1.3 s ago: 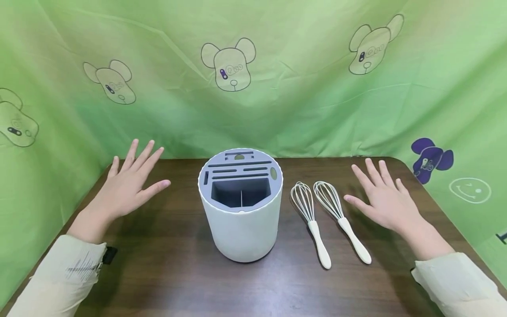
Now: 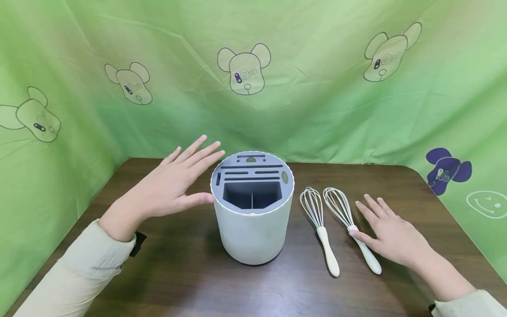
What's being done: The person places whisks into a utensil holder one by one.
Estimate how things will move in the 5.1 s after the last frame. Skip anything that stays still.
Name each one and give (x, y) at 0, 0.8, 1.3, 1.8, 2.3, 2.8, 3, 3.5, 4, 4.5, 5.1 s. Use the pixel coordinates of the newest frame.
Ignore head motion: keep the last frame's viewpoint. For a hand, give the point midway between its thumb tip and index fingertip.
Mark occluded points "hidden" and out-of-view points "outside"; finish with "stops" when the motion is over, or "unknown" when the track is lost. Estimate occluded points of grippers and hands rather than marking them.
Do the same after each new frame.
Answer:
white whisk: (353, 230) (353, 230) (353, 230) (354, 228) (352, 222) (349, 216) (347, 214) (342, 208) (336, 203) (328, 194) (320, 183)
left hand: (234, 176) (248, 186) (248, 187) unknown
right hand: (366, 216) (363, 230) (363, 233) (365, 234) (362, 227) (359, 219) (357, 216) (353, 209) (347, 203) (340, 196) (330, 187)

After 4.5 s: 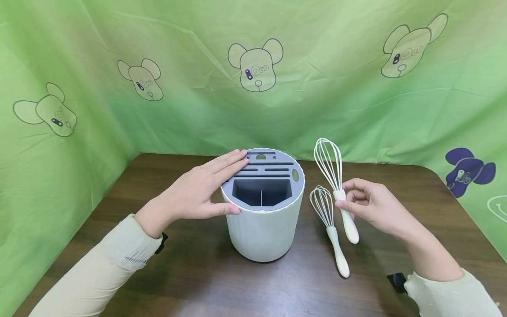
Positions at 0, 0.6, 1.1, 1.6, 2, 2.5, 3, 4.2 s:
white whisk: (340, 195) (331, 185) (329, 173) (312, 156) (295, 144) (269, 147) (254, 167) (244, 200)
left hand: (257, 184) (259, 182) (272, 179) (273, 184) stops
right hand: (351, 198) (341, 189) (339, 178) (322, 162) (304, 150) (278, 152) (264, 171) (258, 193)

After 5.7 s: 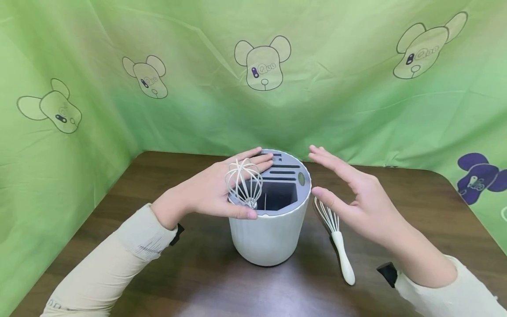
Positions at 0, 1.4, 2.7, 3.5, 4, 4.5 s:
right hand: (326, 173) (347, 200) (349, 230) (349, 239) (345, 240) (344, 240)

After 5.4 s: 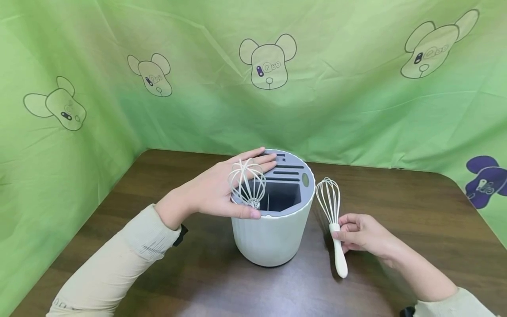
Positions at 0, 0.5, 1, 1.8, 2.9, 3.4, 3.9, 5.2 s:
white whisk: (334, 228) (331, 221) (328, 215) (329, 204) (324, 192) (319, 181) (309, 161) (284, 187)
right hand: (346, 233) (341, 225) (341, 219) (341, 207) (336, 194) (329, 185) (320, 165) (295, 187)

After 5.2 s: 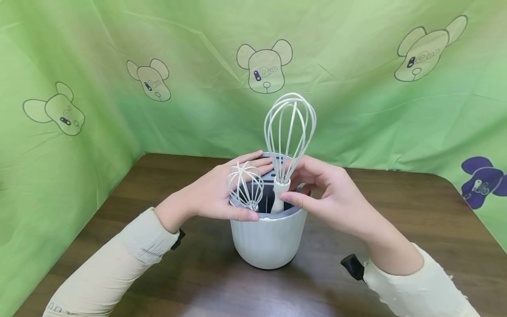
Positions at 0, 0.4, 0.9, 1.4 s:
white whisk: (281, 188) (278, 195) (275, 202) (276, 205)
right hand: (293, 187) (289, 194) (288, 203) (291, 199)

